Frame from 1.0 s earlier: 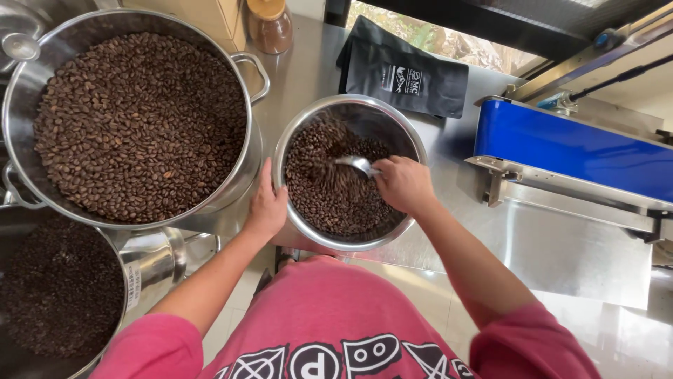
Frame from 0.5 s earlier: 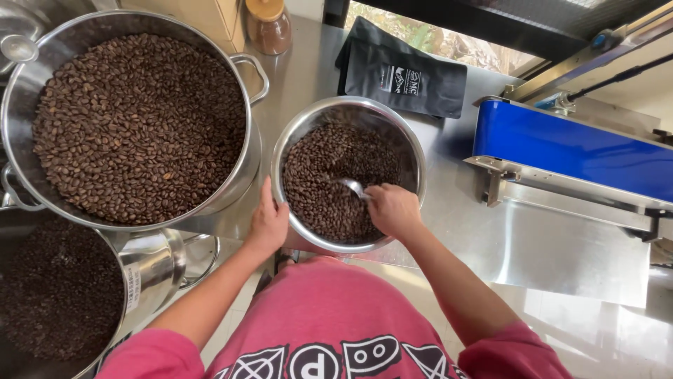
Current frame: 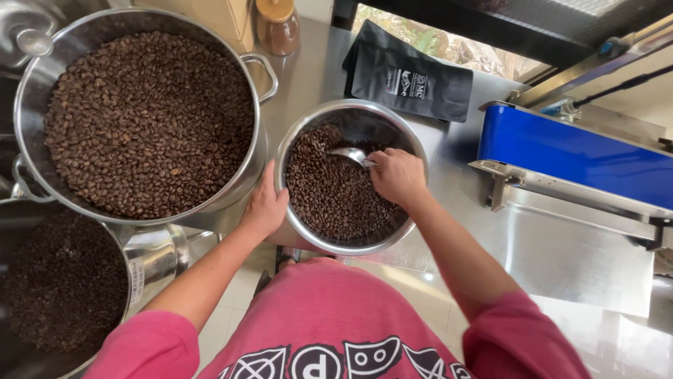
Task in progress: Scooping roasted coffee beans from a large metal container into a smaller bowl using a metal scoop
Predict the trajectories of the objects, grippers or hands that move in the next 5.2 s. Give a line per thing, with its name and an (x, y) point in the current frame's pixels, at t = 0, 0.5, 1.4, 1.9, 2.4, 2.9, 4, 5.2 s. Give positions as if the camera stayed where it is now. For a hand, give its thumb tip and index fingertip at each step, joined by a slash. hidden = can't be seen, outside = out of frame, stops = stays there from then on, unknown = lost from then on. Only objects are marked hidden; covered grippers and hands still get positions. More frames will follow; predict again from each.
metal scoop: (351, 155) (351, 171) (391, 166) (390, 155) (390, 146) (371, 191) (390, 155) (359, 173)
left hand: (283, 189)/(270, 161) (296, 207)/(275, 187) (299, 226)/(288, 211) (288, 216)/(277, 198) (285, 201)/(273, 184) (278, 168)/(279, 159) (287, 202)/(275, 196) (303, 224)/(300, 226)
right hand: (374, 167)/(374, 160) (378, 188)/(379, 181) (404, 176)/(408, 172) (411, 168)/(414, 165) (412, 160)/(418, 160) (396, 189)/(394, 185) (413, 175)/(414, 172) (384, 188)/(384, 185)

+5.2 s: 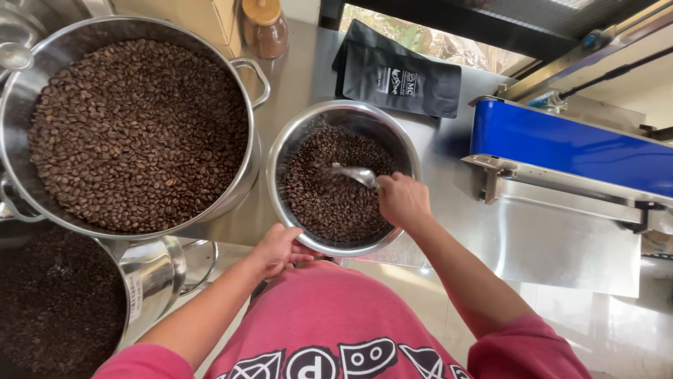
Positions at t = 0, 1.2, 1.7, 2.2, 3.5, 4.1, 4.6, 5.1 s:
metal scoop: (357, 175) (376, 156) (386, 152) (377, 155) (358, 178) (373, 193) (374, 181) (373, 195)
left hand: (304, 229)/(300, 231) (293, 203)/(283, 203) (286, 196)/(281, 198) (285, 189)/(282, 196) (289, 170)/(284, 176) (290, 197)/(283, 202) (280, 191)/(275, 185) (272, 233)/(276, 253)
right hand: (383, 189)/(382, 185) (401, 179)/(401, 172) (410, 169)/(411, 170) (401, 176)/(400, 170) (390, 184)/(386, 184) (379, 207)/(378, 205) (392, 201)/(395, 195) (406, 180)/(405, 181)

